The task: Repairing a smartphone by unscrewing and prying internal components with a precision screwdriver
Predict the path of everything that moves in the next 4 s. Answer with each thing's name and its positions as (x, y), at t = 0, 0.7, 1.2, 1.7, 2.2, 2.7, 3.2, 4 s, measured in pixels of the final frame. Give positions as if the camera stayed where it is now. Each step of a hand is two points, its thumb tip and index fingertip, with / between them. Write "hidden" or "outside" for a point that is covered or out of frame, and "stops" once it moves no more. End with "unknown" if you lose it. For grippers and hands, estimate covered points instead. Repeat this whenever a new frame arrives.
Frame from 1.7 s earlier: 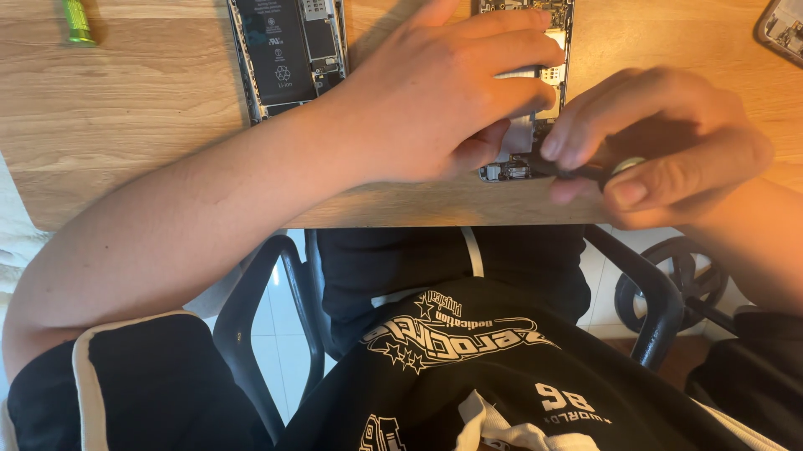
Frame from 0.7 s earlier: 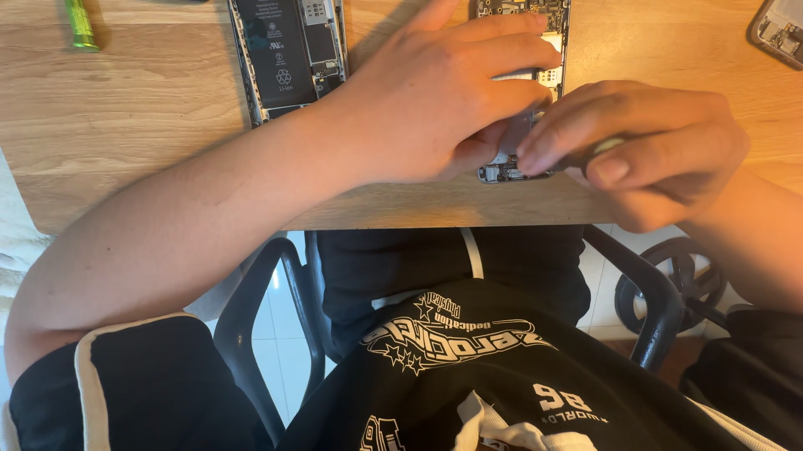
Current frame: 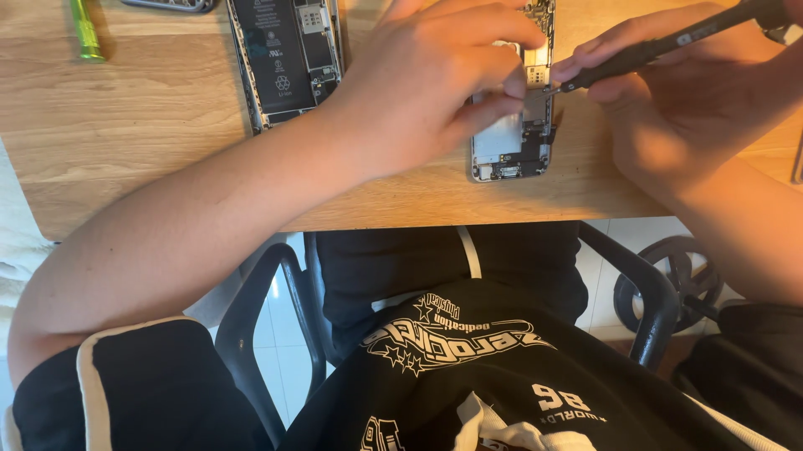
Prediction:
black precision screwdriver: (655, 48) (533, 140) (523, 151) (513, 180) (519, 165) (524, 156) (562, 93) (618, 63)
left hand: (514, 104)/(507, 103) (476, 115)/(497, 82) (460, 97)/(482, 93) (468, 94)/(473, 95) (463, 90)/(489, 87) (467, 86)/(490, 85) (477, 84)/(496, 82) (509, 110)/(480, 102)
right hand: (608, 57)/(584, 61) (524, 183)/(543, 144) (554, 170)/(503, 156) (525, 214)/(519, 203) (534, 185)/(520, 190) (510, 197)/(530, 171) (539, 138)/(512, 132) (604, 106)/(541, 65)

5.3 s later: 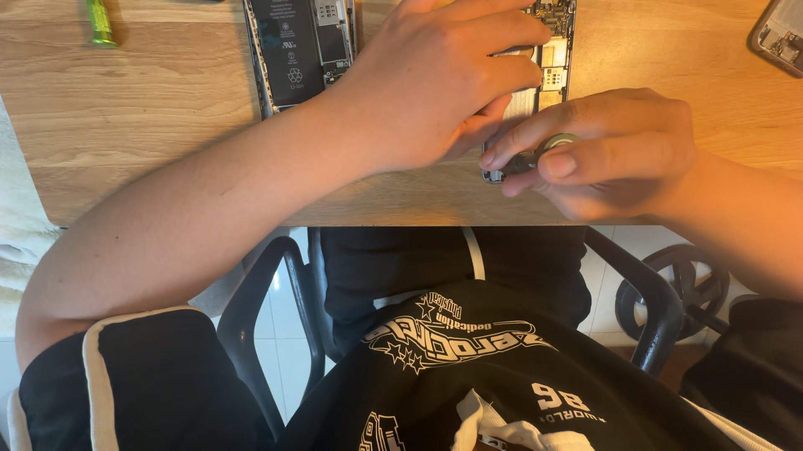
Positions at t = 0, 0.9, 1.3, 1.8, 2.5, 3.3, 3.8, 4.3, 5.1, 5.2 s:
black precision screwdriver: (534, 155) (531, 180) (535, 164) (538, 170) (592, 80) (565, 114) (542, 143) (546, 157) (551, 183) (552, 185)
left hand: (481, 88)/(513, 94) (479, 98)/(519, 93) (472, 91)/(506, 99) (471, 94)/(518, 90) (496, 93)/(507, 101) (486, 84)/(493, 87) (487, 110)/(527, 86) (485, 106)/(519, 86) (474, 99)/(526, 90) (477, 101)/(524, 88)
right hand: (561, 179)/(505, 161) (507, 211)/(546, 197) (559, 187)/(543, 187) (563, 191)/(542, 193) (550, 97)/(546, 91) (541, 159)/(599, 92) (525, 178)/(557, 133) (508, 200)/(550, 176) (536, 212)/(563, 203) (565, 221)/(563, 216)

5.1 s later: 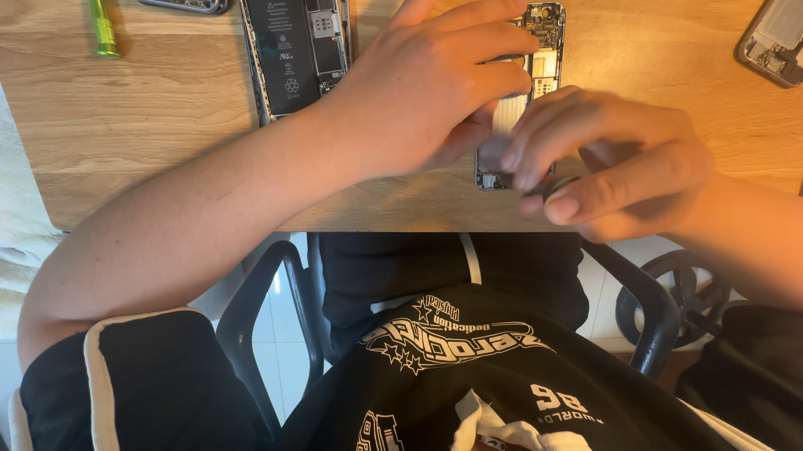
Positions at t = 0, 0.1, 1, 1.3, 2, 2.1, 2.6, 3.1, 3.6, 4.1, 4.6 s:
black precision screwdriver: (542, 189) (543, 191) (537, 175) (530, 148) (625, 30) (631, 55) (547, 158) (543, 164) (554, 193) stops
left hand: (469, 108)/(519, 99) (472, 109)/(517, 96) (477, 104)/(510, 98) (485, 116)/(522, 92) (506, 103)/(513, 107) (511, 99)/(513, 96) (482, 115)/(522, 88) (481, 111)/(521, 86) (485, 108)/(524, 85) (473, 113)/(525, 85) (477, 107)/(521, 84)
right hand: (528, 217)/(553, 209) (556, 226)/(553, 222) (561, 191)/(548, 192) (527, 179)/(541, 146) (607, 44)/outside (592, 77)/outside (548, 184)/(553, 165) (529, 185)/(549, 175) (565, 233)/(559, 224) (544, 228)/(568, 198) (572, 221)/(555, 214)

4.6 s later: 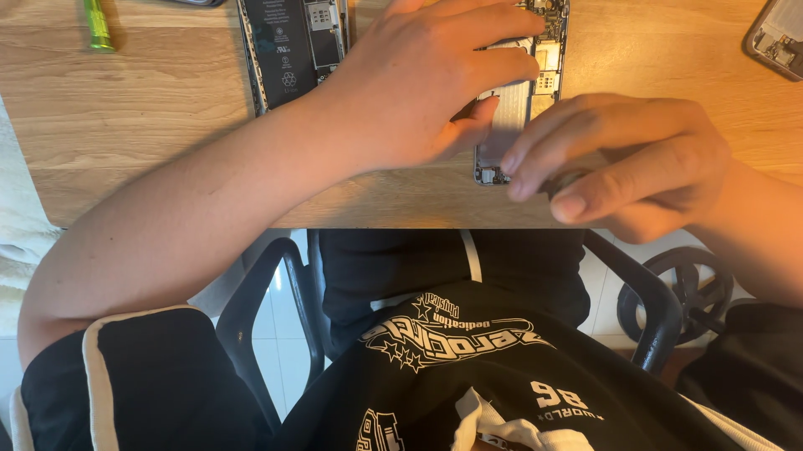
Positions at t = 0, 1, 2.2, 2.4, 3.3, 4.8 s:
black precision screwdriver: (557, 183) (587, 87) (560, 148) (553, 152) (556, 187) (550, 177)
left hand: (478, 101)/(523, 77) (481, 98)/(510, 81) (488, 107)/(502, 98) (488, 123)/(517, 107) (475, 117)/(511, 103) (467, 117)/(504, 103)
right hand: (574, 217)/(557, 210) (561, 127)/(655, 29) (546, 187)/(576, 140) (539, 192)/(563, 146) (539, 232)/(578, 203) (536, 222)/(576, 190)

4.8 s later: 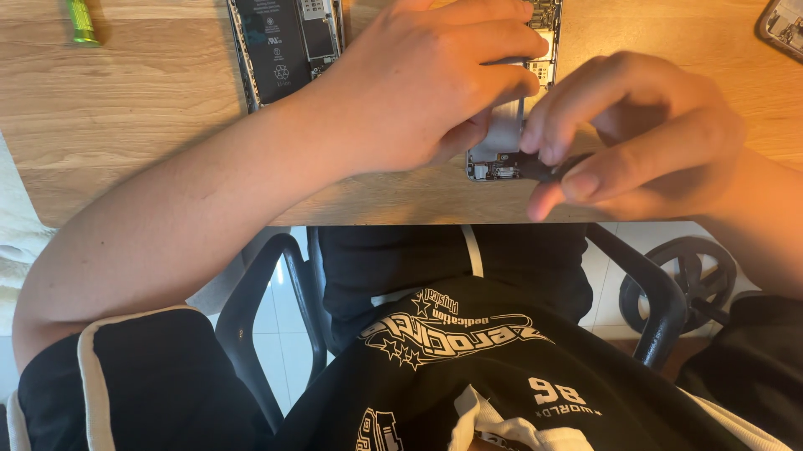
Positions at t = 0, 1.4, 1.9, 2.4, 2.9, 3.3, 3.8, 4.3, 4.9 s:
black precision screwdriver: (552, 172) (614, 21) (611, 12) (609, 1) outside (595, 0) (591, 0) (669, 7) (679, 11)
open phone chassis without battery: (512, 85) (516, 85) (515, 85) (515, 86) (515, 87) (534, 103) stops
left hand: (466, 109)/(504, 95) (513, 69)/(499, 69) (495, 71)/(487, 83) unknown
right hand: (537, 217)/(579, 185) (626, 11)/(613, 47) unknown

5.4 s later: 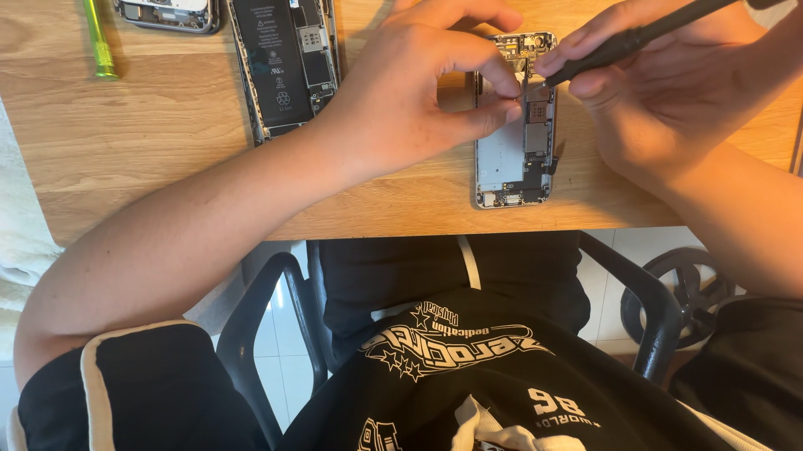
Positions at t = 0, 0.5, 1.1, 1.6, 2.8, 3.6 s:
left hand: (519, 113)/(507, 105) (515, 112)/(510, 101) (520, 111)/(515, 97) (513, 116)/(516, 100) (517, 122)/(512, 101) (522, 111)/(524, 97)
right hand: (575, 49)/(593, 58) (583, 53)/(617, 42) (587, 66)/outside (595, 49)/outside (596, 61)/outside (573, 61)/(572, 64)

